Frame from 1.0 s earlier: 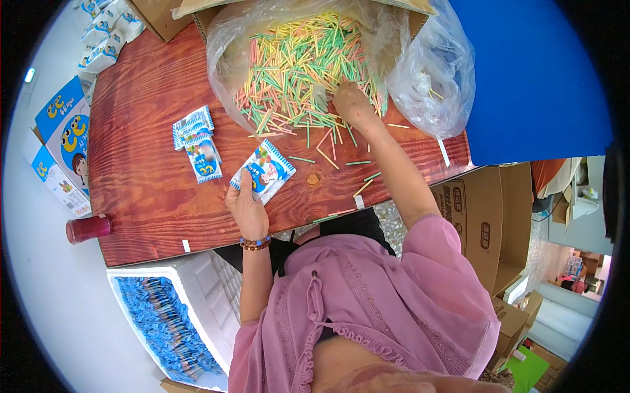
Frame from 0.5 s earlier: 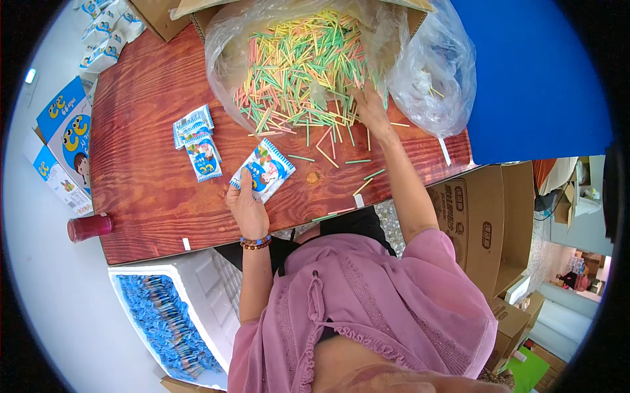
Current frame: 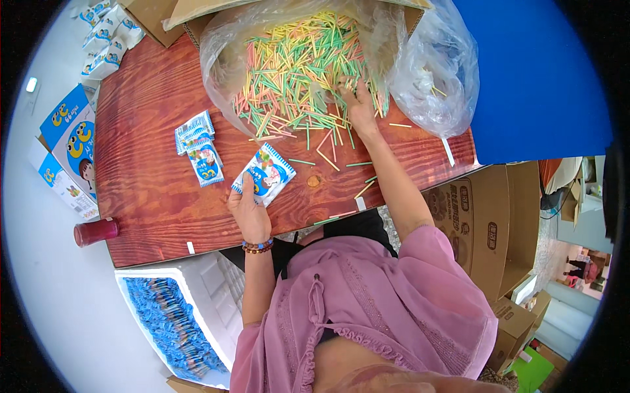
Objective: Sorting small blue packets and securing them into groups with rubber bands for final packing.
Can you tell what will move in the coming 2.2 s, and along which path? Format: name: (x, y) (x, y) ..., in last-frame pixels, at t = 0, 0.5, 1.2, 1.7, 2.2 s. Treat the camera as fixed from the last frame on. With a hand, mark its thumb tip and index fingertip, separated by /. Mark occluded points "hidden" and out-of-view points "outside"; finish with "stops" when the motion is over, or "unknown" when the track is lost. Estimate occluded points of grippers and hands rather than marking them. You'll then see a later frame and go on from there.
handful of colored candy straws: hidden (347, 87) (306, 135) hidden hidden
left hand: (245, 177)/(255, 172) (248, 174)/(258, 170) (252, 165)/(267, 157) (244, 165)/(258, 157) (235, 177)/(246, 170)
right hand: (343, 86)/(343, 80) (343, 89)/(342, 87) (312, 130)/(306, 124) (283, 158)/(269, 144) (336, 145)/(345, 141)

